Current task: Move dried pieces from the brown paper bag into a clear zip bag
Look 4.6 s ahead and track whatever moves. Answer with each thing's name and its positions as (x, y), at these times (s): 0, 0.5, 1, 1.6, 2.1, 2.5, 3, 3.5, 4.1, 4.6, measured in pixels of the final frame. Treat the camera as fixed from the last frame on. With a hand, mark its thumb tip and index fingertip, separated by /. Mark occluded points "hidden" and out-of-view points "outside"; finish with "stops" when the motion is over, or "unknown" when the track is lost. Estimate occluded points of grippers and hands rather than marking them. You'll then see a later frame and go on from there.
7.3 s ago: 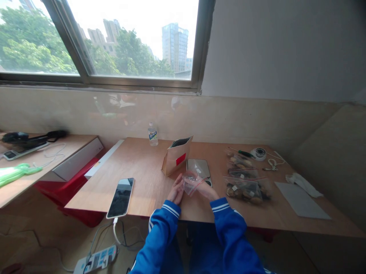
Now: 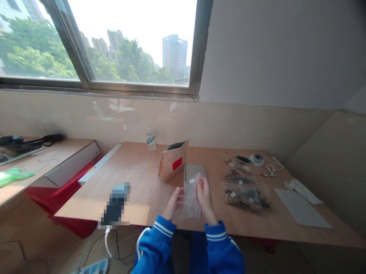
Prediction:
clear zip bag: (192, 198) (176, 195) (168, 201) (165, 202) stops
clear zip bag: (241, 197) (241, 197) (241, 197) (241, 197) (241, 197) (241, 197) (241, 197) (256, 201) (184, 208) (190, 206)
left hand: (181, 190)/(186, 190) (172, 187)/(167, 186) (175, 198)/(174, 187) (178, 205)/(179, 192) (178, 205)/(174, 192) (175, 202)/(174, 196) (173, 202)/(174, 196) (170, 202)/(174, 199) (186, 208)/(182, 201) (194, 218)/(185, 201)
right hand: (199, 178)/(197, 183) (206, 187)/(202, 190) (242, 203)/(248, 199) (232, 204)/(239, 196) (233, 204)/(238, 196) (233, 204)/(238, 196) (233, 204)/(238, 196) (260, 207)/(257, 201) (198, 212)/(191, 205) (197, 209)/(194, 206)

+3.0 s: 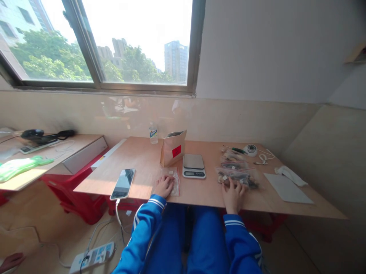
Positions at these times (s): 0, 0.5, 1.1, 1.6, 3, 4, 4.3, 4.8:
clear zip bag: (231, 177) (243, 179) (180, 179) (185, 176) (196, 181) (172, 169) stops
left hand: (172, 183)/(174, 179) (170, 181)/(173, 180) (182, 179)/(179, 177) (188, 186)/(181, 175) (186, 172)/(197, 173) (166, 166)/(173, 162) (171, 166)/(174, 162) (166, 167)/(173, 164)
right hand: (225, 184)/(230, 178) (246, 182)/(245, 181) (191, 180)/(186, 178) (190, 179)/(189, 180) (209, 176)/(206, 177) (173, 168)/(169, 165) (172, 174)/(170, 158) (170, 174)/(169, 171)

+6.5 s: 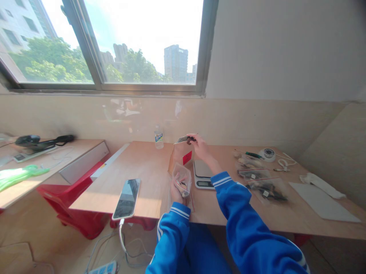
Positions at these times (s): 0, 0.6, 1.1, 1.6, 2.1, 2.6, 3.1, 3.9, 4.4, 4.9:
bunch of brown and tan dried slices: hidden hidden hidden hidden hidden hidden (190, 189) (190, 188) (190, 170) (195, 163)
right hand: (192, 141)/(187, 136) (187, 139)/(182, 135) (187, 128)/(184, 125) (184, 139)/(180, 133) (186, 182)/(184, 187) (186, 194)/(186, 192) (189, 198)/(188, 192) (190, 194)/(189, 190) (189, 174)/(189, 167) (198, 164)/(199, 158)

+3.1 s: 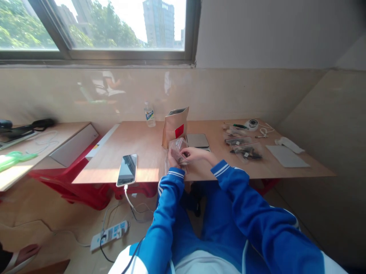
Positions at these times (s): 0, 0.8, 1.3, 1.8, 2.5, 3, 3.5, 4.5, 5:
bunch of brown and tan dried slices: (183, 156) (183, 156) (182, 140) (187, 133) (174, 110) (176, 109) (177, 111) hidden hidden
right hand: (182, 163)/(181, 159) (183, 161)/(182, 157) (181, 143)/(181, 137) (189, 133)/(190, 129) (176, 110)/(174, 107) (180, 108)/(180, 105) (180, 109)/(178, 107) (182, 162)/(183, 164) (182, 161)/(180, 161)

